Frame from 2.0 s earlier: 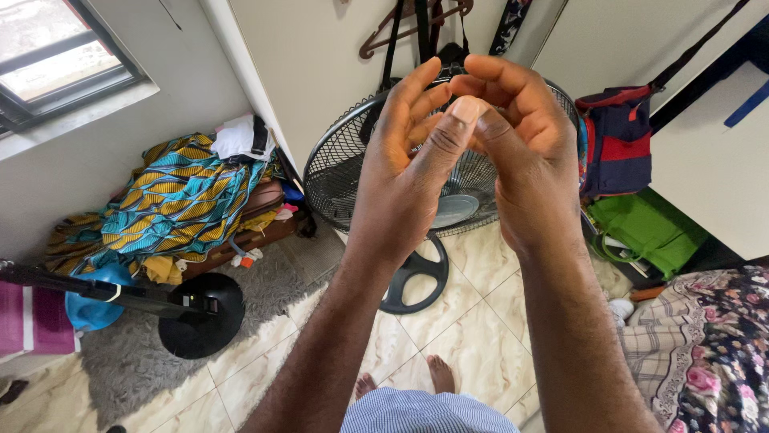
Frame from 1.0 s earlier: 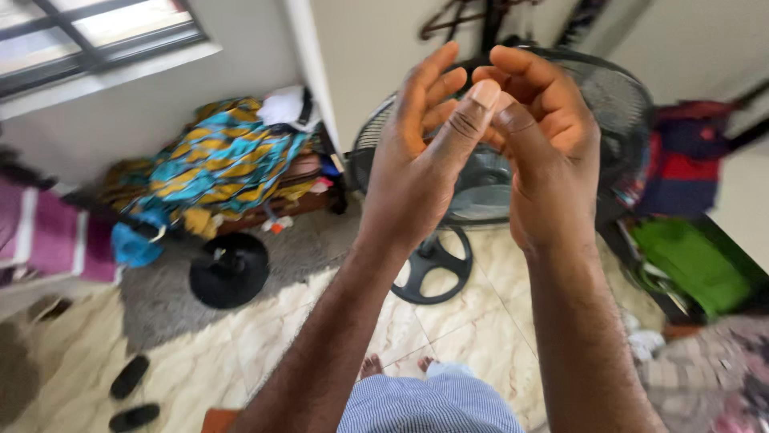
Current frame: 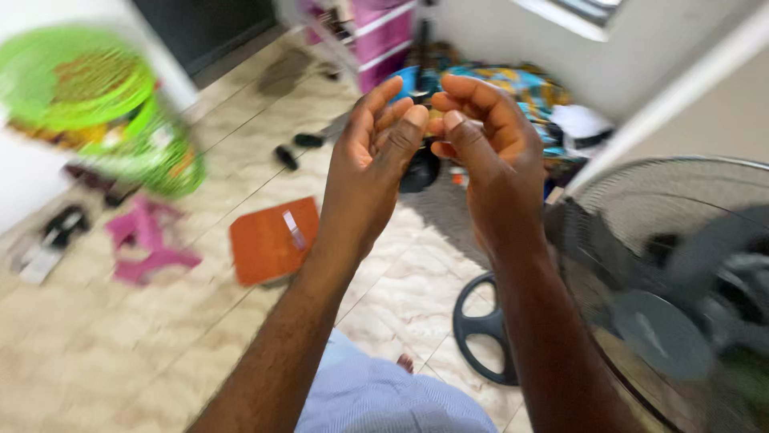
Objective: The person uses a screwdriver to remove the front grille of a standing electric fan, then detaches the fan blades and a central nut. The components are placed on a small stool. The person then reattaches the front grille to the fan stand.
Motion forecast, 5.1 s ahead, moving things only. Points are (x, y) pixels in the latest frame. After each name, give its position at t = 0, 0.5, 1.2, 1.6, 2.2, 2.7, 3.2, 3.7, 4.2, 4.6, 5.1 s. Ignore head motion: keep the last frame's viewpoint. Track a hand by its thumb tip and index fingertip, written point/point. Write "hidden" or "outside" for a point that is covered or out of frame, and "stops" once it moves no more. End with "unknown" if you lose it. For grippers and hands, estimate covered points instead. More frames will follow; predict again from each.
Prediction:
purple-handled screwdriver: (294, 231) (294, 231) (287, 222) (280, 218) (311, 195) (592, 241) outside outside outside outside outside
left hand: (416, 116)/(395, 79) (227, 180)/(231, 173) (216, 194)/(223, 196) (219, 194)/(221, 198) (266, 133)/(271, 135) (566, 147)/(577, 143) outside outside outside outside outside
right hand: (458, 116)/(452, 82) (259, 164)/(257, 164) (273, 228)/(287, 216) (269, 224)/(278, 221) (299, 197)/(289, 190) (634, 289)/(648, 256) outside outside outside outside outside

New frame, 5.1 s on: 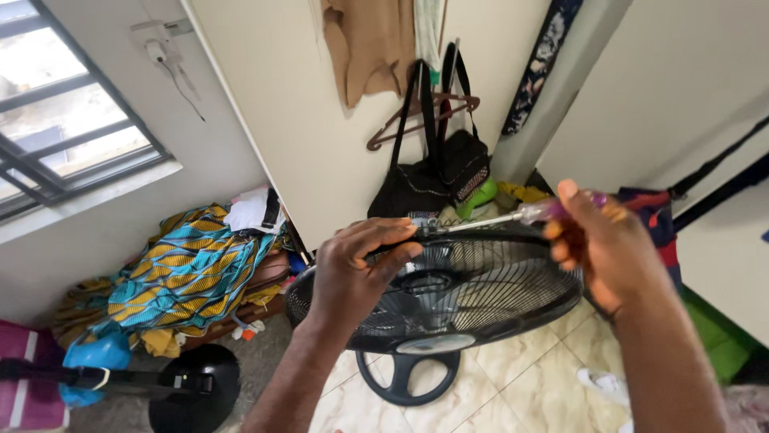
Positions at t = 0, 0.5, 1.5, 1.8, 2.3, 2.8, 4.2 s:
purple-handled screwdriver: (521, 215) (515, 222) (515, 225) (511, 230) (507, 226) (509, 231) (502, 218)
left hand: (419, 252)/(410, 233) (415, 250)/(421, 221) (421, 248)/(429, 225) (421, 251)/(425, 222) (437, 288)/(424, 218) (437, 290)/(424, 220) (430, 284)/(416, 217)
right hand: (570, 191)/(557, 216) (578, 187)/(544, 214) (571, 197)/(554, 207) (568, 198)/(543, 203) (565, 196)/(546, 185) (551, 204)/(539, 195) (552, 206)/(540, 180)

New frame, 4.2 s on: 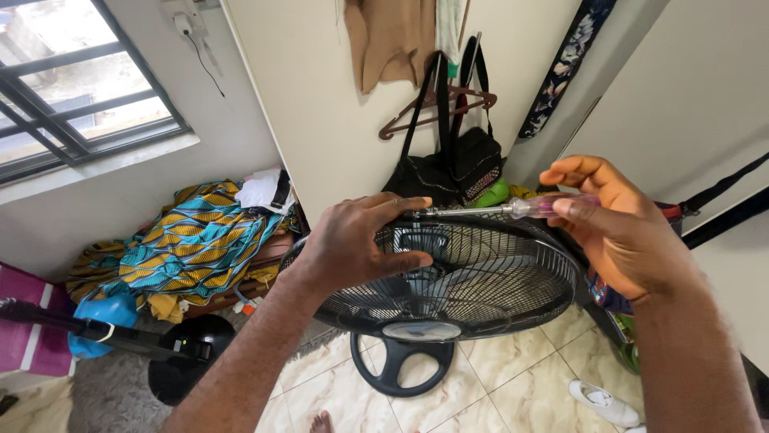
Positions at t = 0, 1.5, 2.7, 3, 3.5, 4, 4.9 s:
purple-handled screwdriver: (512, 209) (511, 218) (513, 218) (550, 206) (507, 334) (486, 293) (485, 273)
left hand: (432, 267)/(424, 200) (437, 273)/(428, 204) (428, 276)/(420, 203) (416, 274)/(411, 206) (408, 271)/(404, 205) (407, 272)/(401, 203) (402, 241)/(407, 216)
right hand: (565, 199)/(555, 173) (556, 194)/(549, 177) (557, 210)/(559, 174) (606, 201)/(617, 178) (483, 272)/(487, 264) (451, 262)/(466, 267) (454, 273)/(477, 279)

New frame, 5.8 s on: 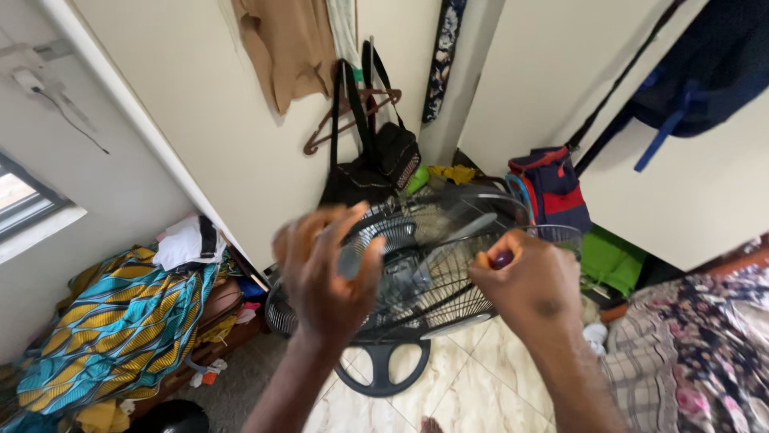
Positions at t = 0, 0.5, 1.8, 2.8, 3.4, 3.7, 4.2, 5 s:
purple-handled screwdriver: (502, 261) (521, 317) hidden outside outside outside outside outside
round wire front fan grille: (439, 319) (441, 319) outside outside outside outside outside outside
left hand: (377, 233)/(358, 207) (326, 307)/(292, 337) outside outside outside outside outside outside
right hand: (473, 265)/(493, 263) (482, 308)/(504, 305) (550, 356)/(548, 353) outside outside outside outside outside

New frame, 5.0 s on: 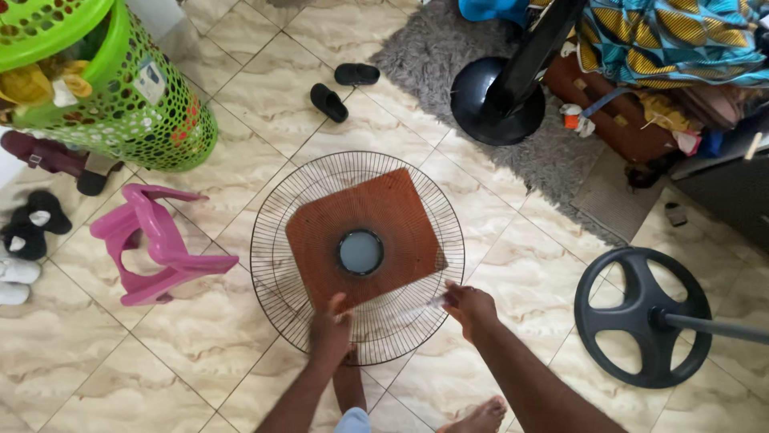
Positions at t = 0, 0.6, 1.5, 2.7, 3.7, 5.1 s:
purple-handled screwdriver: (430, 307) (422, 258) (431, 305) hidden hidden hidden
left hand: (350, 309)/(337, 293) (391, 299)/(381, 293) (508, 349)/(489, 316) outside unknown
right hand: (451, 285)/(448, 291) (430, 272)/(429, 277) (606, 381)/(581, 355) unknown

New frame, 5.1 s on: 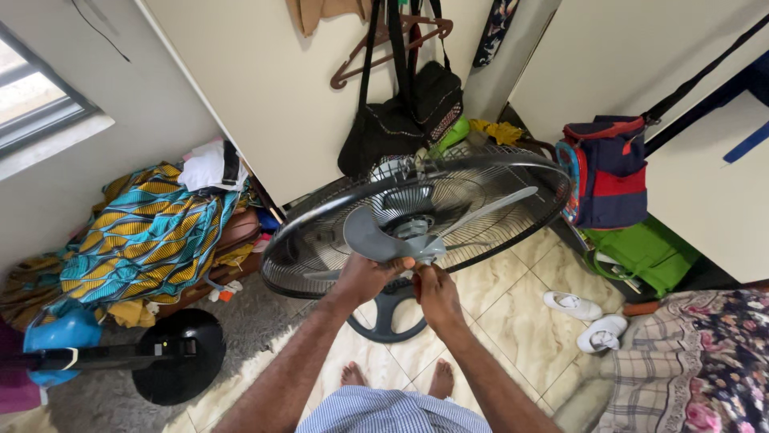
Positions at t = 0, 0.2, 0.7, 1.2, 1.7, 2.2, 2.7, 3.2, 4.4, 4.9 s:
right hand: (426, 264)/(417, 284) (427, 264)/(421, 283) (427, 262)/(418, 282) (431, 263)/(418, 280) (436, 267)/(420, 282) (438, 265)/(426, 281) (441, 270)/(419, 284) (433, 275)/(410, 284) (437, 268)/(428, 282) (439, 269)/(414, 283)

